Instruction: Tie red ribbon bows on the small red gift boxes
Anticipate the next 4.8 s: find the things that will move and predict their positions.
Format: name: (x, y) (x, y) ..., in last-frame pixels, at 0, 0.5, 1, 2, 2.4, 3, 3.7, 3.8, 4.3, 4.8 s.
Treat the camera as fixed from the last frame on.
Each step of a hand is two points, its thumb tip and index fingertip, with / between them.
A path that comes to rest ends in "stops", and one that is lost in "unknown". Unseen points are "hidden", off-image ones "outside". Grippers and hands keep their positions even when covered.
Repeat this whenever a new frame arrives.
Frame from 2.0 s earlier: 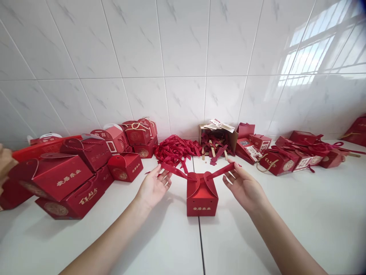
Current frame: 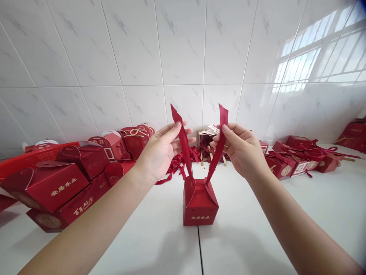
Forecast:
small red gift box: (200, 204) (198, 212) (197, 212) (197, 214) (188, 211) (186, 210) (190, 212) (192, 214) (200, 222) (200, 233)
red satin ribbon: (198, 179) (198, 148) (195, 164) (198, 163) (188, 194) (185, 196) (189, 197) (190, 200) (197, 205) (196, 212)
left hand: (182, 123)/(186, 126) (203, 139)/(193, 140) (189, 154)/(189, 149) (190, 159)/(187, 155) (134, 201)/(135, 203) (177, 195)/(169, 193) (169, 210)/(168, 213) (175, 217)/(175, 223) (190, 210)/(201, 203) (192, 213)/(199, 222)
right hand: (223, 127)/(220, 130) (204, 145)/(198, 147) (209, 162)/(199, 165) (221, 166)/(213, 161) (254, 199)/(253, 202) (198, 192)/(196, 182) (214, 190)/(217, 201) (210, 184)/(213, 194) (197, 206)/(199, 212) (203, 220)/(204, 219)

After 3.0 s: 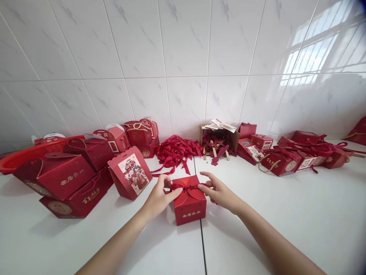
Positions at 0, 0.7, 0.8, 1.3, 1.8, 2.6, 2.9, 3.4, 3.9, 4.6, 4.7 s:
small red gift box: (189, 201) (192, 202) (194, 204) (203, 212) (202, 222) (201, 212) (200, 207) (265, 163) stops
red satin ribbon: (188, 188) (191, 189) (192, 192) (199, 197) (198, 203) (199, 200) (192, 188) (270, 154) stops
left hand: (179, 187)/(171, 185) (172, 200)/(171, 203) (178, 207)/(177, 213) (192, 201)/(203, 194) (194, 204)/(201, 212) (180, 198)/(176, 205) (186, 186)/(188, 180) (183, 194)/(188, 183) (182, 192)/(188, 183) (179, 193)/(184, 176) (177, 186)/(180, 169)
right hand: (200, 184)/(198, 175) (216, 182)/(218, 193) (212, 176)/(215, 187) (199, 198)/(201, 203) (205, 211)/(206, 210) (224, 199)/(227, 202) (200, 219)/(189, 197) (233, 161)/(230, 158) (202, 153)/(204, 150) (210, 130)/(210, 127) (212, 126)/(212, 120)

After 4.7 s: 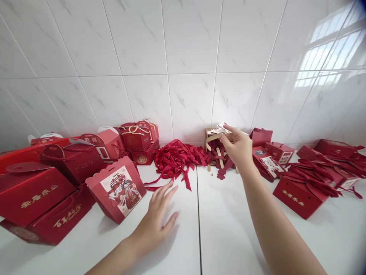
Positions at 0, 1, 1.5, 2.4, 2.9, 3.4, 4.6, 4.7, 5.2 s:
red scalloped box with wedding illustration: (117, 189) (117, 189) (117, 189) (185, 196) (190, 179) (194, 184) (211, 173) (214, 170) (204, 185)
gold ribbon handle: (213, 137) (195, 168) (168, 214) (151, 219) (163, 195) (173, 193) (193, 154) (195, 158) (142, 150)
left hand: (173, 212)/(178, 189) (185, 190)/(178, 218) (169, 164)/(168, 178) (170, 161)/(160, 126) (164, 146)/(162, 148) (173, 150)/(180, 157) (175, 160)/(174, 158) (180, 172)/(177, 173) (137, 139)/(135, 120)
right hand: (221, 135)/(222, 127) (198, 203)/(170, 216) (206, 216)/(190, 220) (176, 179)/(176, 181) (187, 172)/(185, 172) (194, 161)/(196, 158) (218, 146)/(229, 147) (221, 143)/(233, 145) (196, 180)/(210, 174)

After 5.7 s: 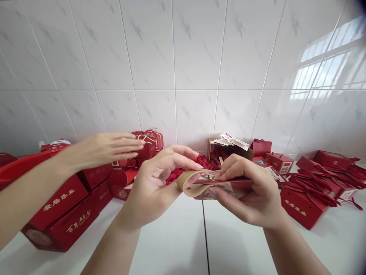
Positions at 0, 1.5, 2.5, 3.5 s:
red scalloped box with wedding illustration: (214, 187) (222, 194) (223, 189) (203, 196)
gold ribbon handle: (186, 183) (194, 192) (203, 210) (196, 176)
left hand: (198, 178)/(202, 173) (209, 187)/(210, 180) (202, 195)/(216, 192) (194, 178)/(196, 162)
right hand: (213, 190)/(231, 189) (213, 200)/(231, 199) (217, 189)/(224, 193) (203, 182)/(203, 168)

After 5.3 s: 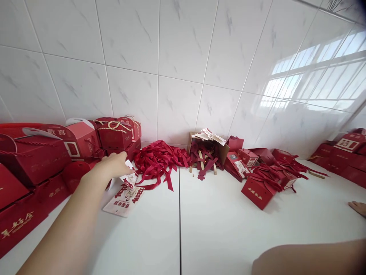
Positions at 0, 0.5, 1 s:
small illustrated wedding card: (129, 175) (126, 178) (172, 197)
left hand: (145, 162)/(128, 169) (131, 172)/(128, 169) (172, 185)/(175, 186)

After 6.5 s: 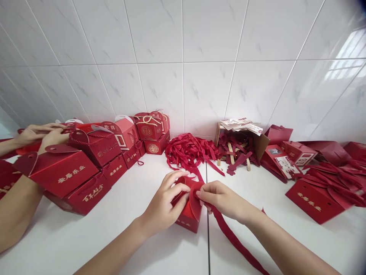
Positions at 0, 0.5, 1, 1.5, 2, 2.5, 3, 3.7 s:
small red gift box: (189, 206) (189, 209) (190, 209) (200, 223) (201, 224) (204, 223) (203, 226) (206, 221)
red satin ribbon: (229, 233) (226, 236) (230, 217) (224, 241) (207, 210) (203, 202) (205, 211) (205, 195)
left hand: (184, 195)/(190, 196) (177, 190)/(183, 186) (179, 190)/(177, 184) (189, 207)/(187, 194) (183, 195)/(183, 208) (176, 191)/(176, 193) (190, 205)/(171, 212) unknown
right hand: (195, 193)/(205, 207) (192, 188)/(190, 195) (251, 189)/(254, 212) (192, 203)/(194, 215) (189, 204)/(187, 210) (225, 201)/(229, 213) (227, 211)/(241, 221) (237, 223)/(233, 202)

